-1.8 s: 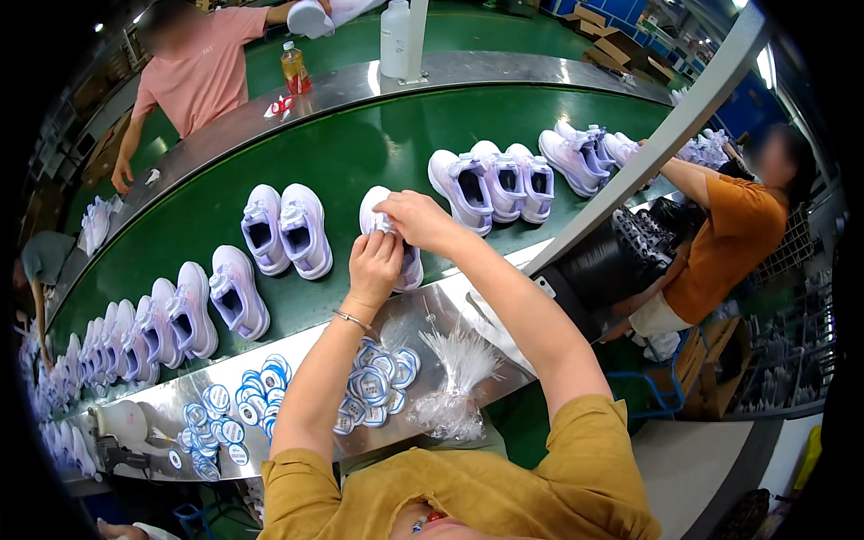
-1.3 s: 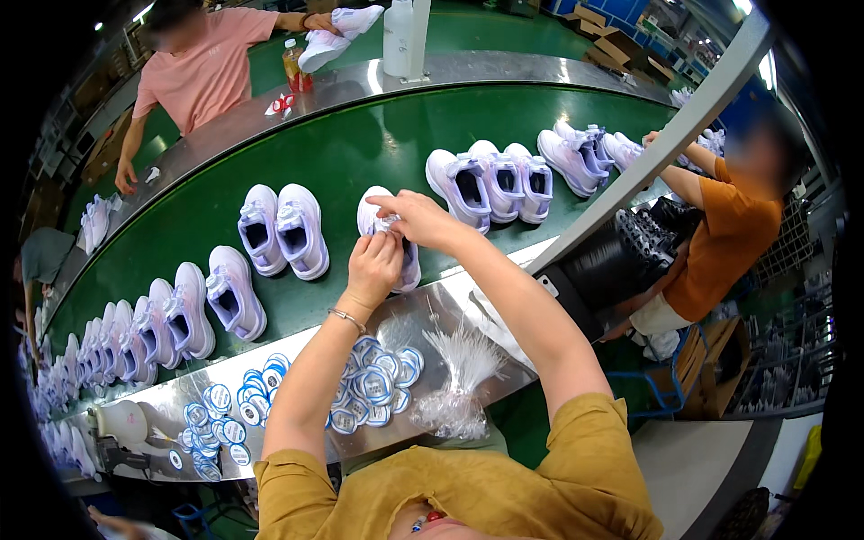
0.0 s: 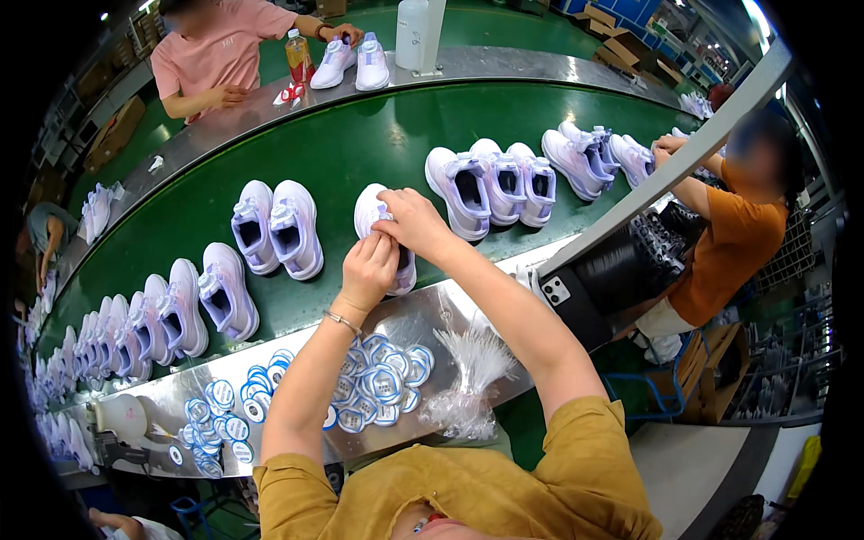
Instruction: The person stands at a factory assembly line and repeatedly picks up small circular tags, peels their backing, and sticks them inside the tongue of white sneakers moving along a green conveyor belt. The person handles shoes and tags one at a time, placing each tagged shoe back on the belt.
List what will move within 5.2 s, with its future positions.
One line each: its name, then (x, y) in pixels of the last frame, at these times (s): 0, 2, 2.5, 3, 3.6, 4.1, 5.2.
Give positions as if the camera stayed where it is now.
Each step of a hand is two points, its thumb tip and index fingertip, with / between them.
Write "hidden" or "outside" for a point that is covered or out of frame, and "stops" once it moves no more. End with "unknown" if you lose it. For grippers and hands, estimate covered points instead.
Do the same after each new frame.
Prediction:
white and lavender sneaker: (383, 236) (381, 241) (367, 242) stops
white and lavender sneaker: (456, 192) (456, 192) (448, 212) (431, 210) (422, 215) (412, 209) (400, 211)
left hand: (391, 255)/(396, 237) (384, 252)/(389, 236) (429, 223)/(417, 198) (429, 214)/(427, 204) (449, 215)/(447, 205) (447, 222)/(444, 216) (432, 233)/(428, 228)
right hand: (387, 224)/(376, 194) (391, 220)/(387, 191) (452, 232)/(457, 215) (462, 202)/(455, 192) (448, 190)/(440, 185) (441, 195)/(430, 180) (423, 204)/(411, 181)

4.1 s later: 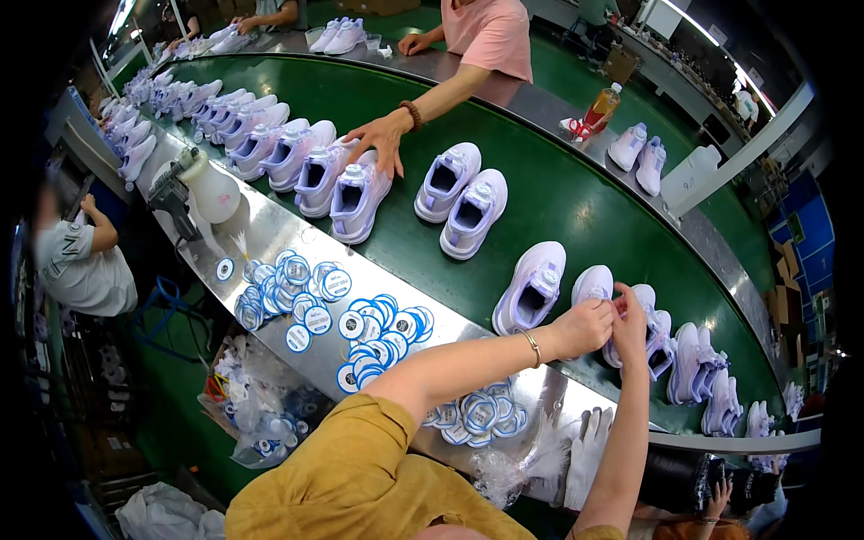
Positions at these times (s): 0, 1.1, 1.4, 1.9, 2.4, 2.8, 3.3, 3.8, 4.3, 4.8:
white and lavender sneaker: (590, 300) (583, 294) (578, 290) (569, 304) (564, 300) (566, 301) (560, 298) (556, 295) stops
left hand: (601, 332)/(603, 326) (585, 330)/(586, 324) (583, 325)/(586, 319) (338, 140)/(333, 132) (421, 176)/(424, 165) (558, 293)/(566, 285) (551, 297)/(558, 293) (544, 296)/(549, 295) (537, 286)/(549, 277) (531, 283)/(552, 269)
right hand: (610, 308)/(613, 290) (594, 302)/(603, 278) (593, 299)/(600, 280) (590, 301)/(598, 279) (585, 301)/(590, 270) (569, 297)/(589, 257) (563, 288)/(574, 257) (553, 282)/(561, 250) (559, 286)/(569, 249) (554, 287)/(557, 252)

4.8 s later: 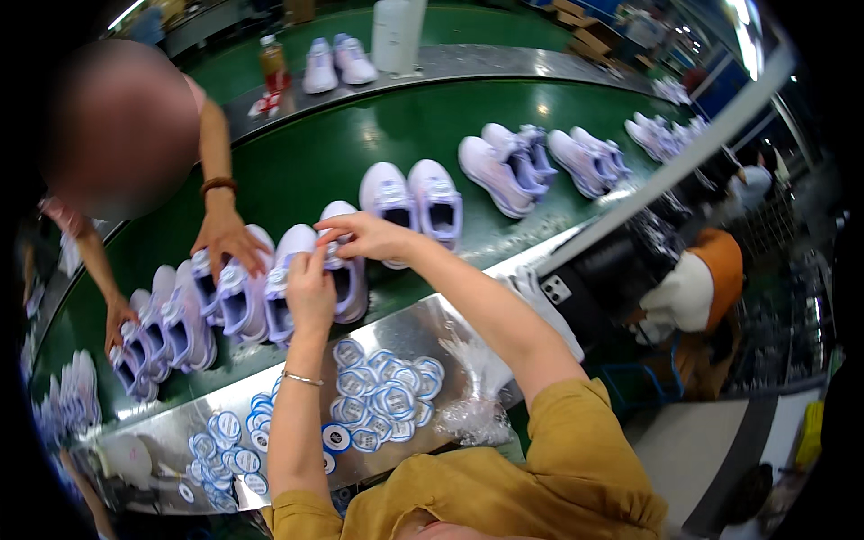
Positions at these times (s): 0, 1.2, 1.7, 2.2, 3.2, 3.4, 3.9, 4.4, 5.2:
white and lavender sneaker: (288, 277) (443, 181) (470, 136) stops
white and lavender sneaker: (344, 263) (478, 178) (498, 133) stops
white and lavender sneaker: (209, 283) (209, 283) (209, 283) (209, 283) (378, 203) (384, 228) (434, 194) (445, 190) (447, 193)
white and lavender sneaker: (244, 288) (244, 288) (244, 288) (244, 288) (244, 288) (435, 227) (474, 175) (469, 173) (482, 187)
white and lavender sneaker: hidden hidden (145, 368) (224, 321) (219, 281) (213, 297) (263, 275) (298, 297) (282, 300)
white and lavender sneaker: hidden hidden (157, 337) (157, 337) (263, 270) (253, 277) (310, 257) (316, 267) (316, 267)
white and lavender sneaker: hidden hidden (300, 258) (300, 258) (300, 258) (300, 258) (353, 240) (366, 251) (366, 251)
white and lavender sneaker: hidden hidden (349, 262) (349, 262) (349, 262) (349, 262) (404, 236) (420, 242) (420, 242)
left hand: (323, 271)/(324, 244) (454, 226)/(451, 183) (375, 288)/(364, 230) (252, 347)/(229, 309) (278, 316)/(259, 311) (271, 316)/(252, 313) (328, 305)/(316, 302) (299, 314)/(287, 276) (261, 495)/(255, 489)
right hand: (340, 253)/(316, 227) (477, 212)/(470, 206) (407, 222)/(394, 193) (325, 299)/(301, 273) (384, 238)/(392, 237) (374, 257)/(390, 253) (455, 214)/(464, 202) (478, 201)/(477, 186) (239, 413)/(234, 392)

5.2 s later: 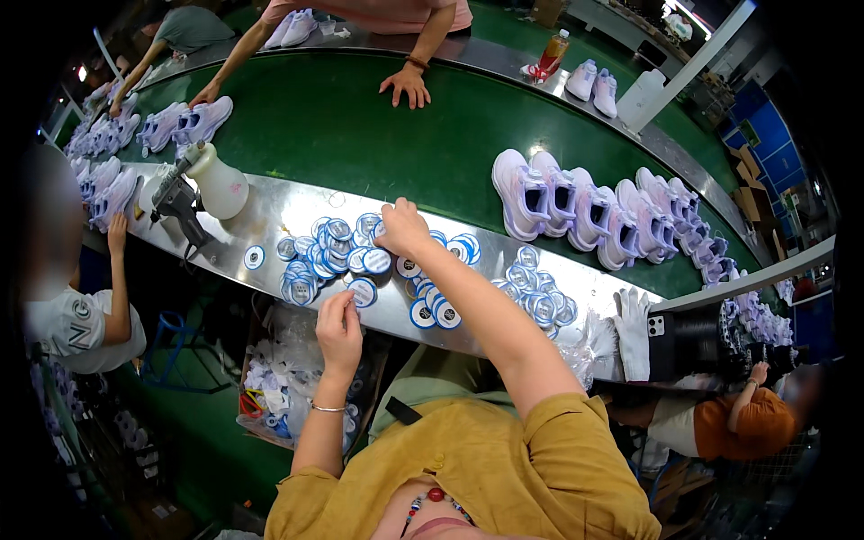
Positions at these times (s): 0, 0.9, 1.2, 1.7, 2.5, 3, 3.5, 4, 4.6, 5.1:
round blue and white tag: (382, 235) (463, 264) hidden hidden hidden hidden hidden (502, 224) (494, 216) (492, 222)
left hand: (348, 304)/(349, 295) (462, 229)/(462, 228) (508, 235)/(505, 237) (517, 228)/(512, 225) (515, 218)/(514, 220) (507, 211)/(508, 216) (505, 214)/(506, 218) (489, 205)/(493, 196) (486, 216)/(492, 192) (490, 211)/(490, 187)
right hand: (377, 237)/(387, 220) (460, 258)/(454, 251) (515, 233)/(508, 219) (553, 233)/(550, 233) (528, 228)/(525, 228) (538, 247)/(538, 233) (528, 232)/(522, 228) (510, 205)/(512, 204) (494, 206)/(494, 206) (500, 209)/(498, 208)

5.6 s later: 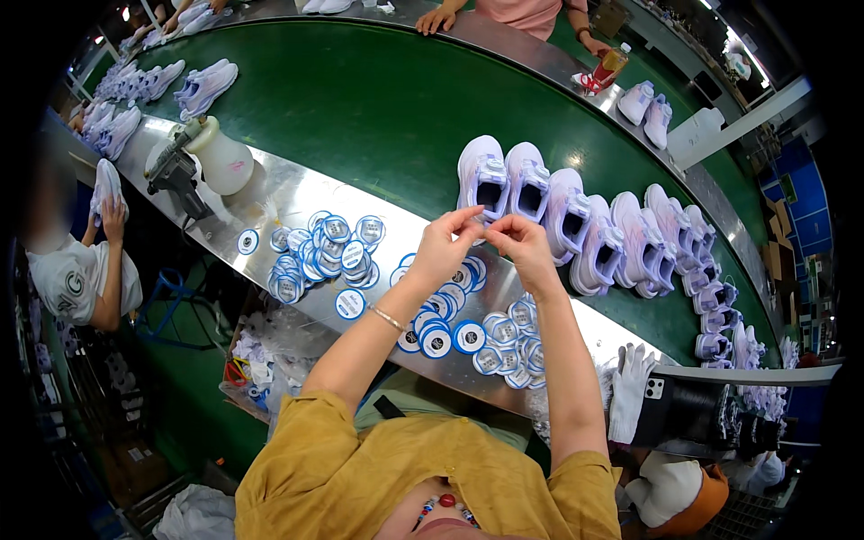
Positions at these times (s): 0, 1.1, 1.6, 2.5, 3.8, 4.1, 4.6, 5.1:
round blue and white tag: hidden (371, 258) (475, 294) hidden hidden (562, 291) (573, 291) hidden
left hand: (476, 229)/(479, 207) (331, 267)/(330, 258) (476, 263)/(483, 257) (545, 243)/(543, 241) (544, 241)/(544, 239) (539, 233)/(537, 232) (546, 239)/(544, 237) (543, 232)/(550, 218)
right hand: (489, 233)/(490, 232) (390, 245)/(390, 246) (475, 286)/(475, 287) (568, 264)/(565, 263) (567, 258)/(562, 259) (557, 264)/(553, 262) (568, 275)/(562, 266) (560, 241)/(560, 238)

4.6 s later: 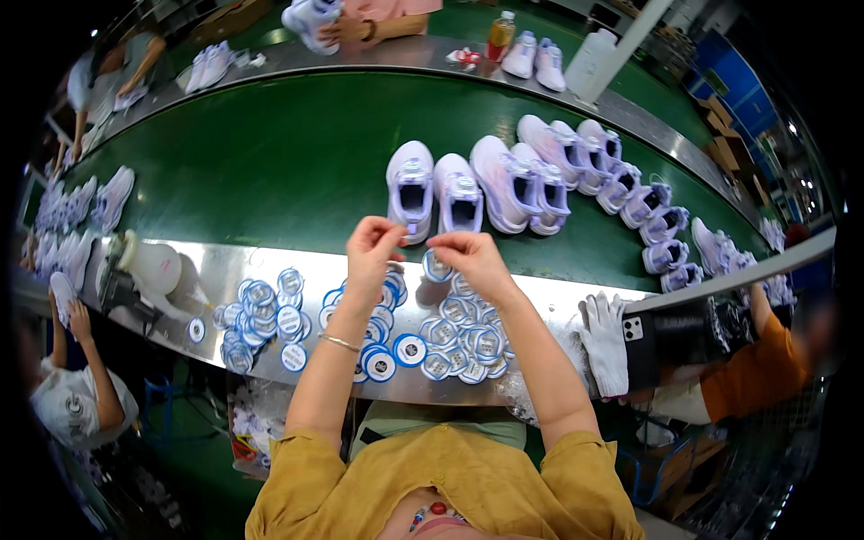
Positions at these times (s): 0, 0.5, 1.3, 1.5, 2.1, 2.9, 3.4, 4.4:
round blue and white tag: (437, 265) hidden hidden hidden (391, 239) stops
thin clear plastic tag fasteners: hidden hidden hidden hidden (258, 250) (258, 271) (274, 266) (503, 216)
left hand: (398, 227)/(396, 227) (392, 222)/(396, 207) (396, 224)/(393, 201) (397, 224)/(395, 202) (275, 261)/(262, 253) (263, 288)/(267, 286) (261, 273)/(267, 271) (500, 216)/(498, 215)
right hand: (436, 251)/(429, 245) (413, 223)/(414, 220) (412, 227)/(410, 224) (406, 227)/(405, 224) (405, 241)/(400, 231) (293, 284)/(290, 273) (387, 237)/(378, 241) (511, 220)/(508, 217)

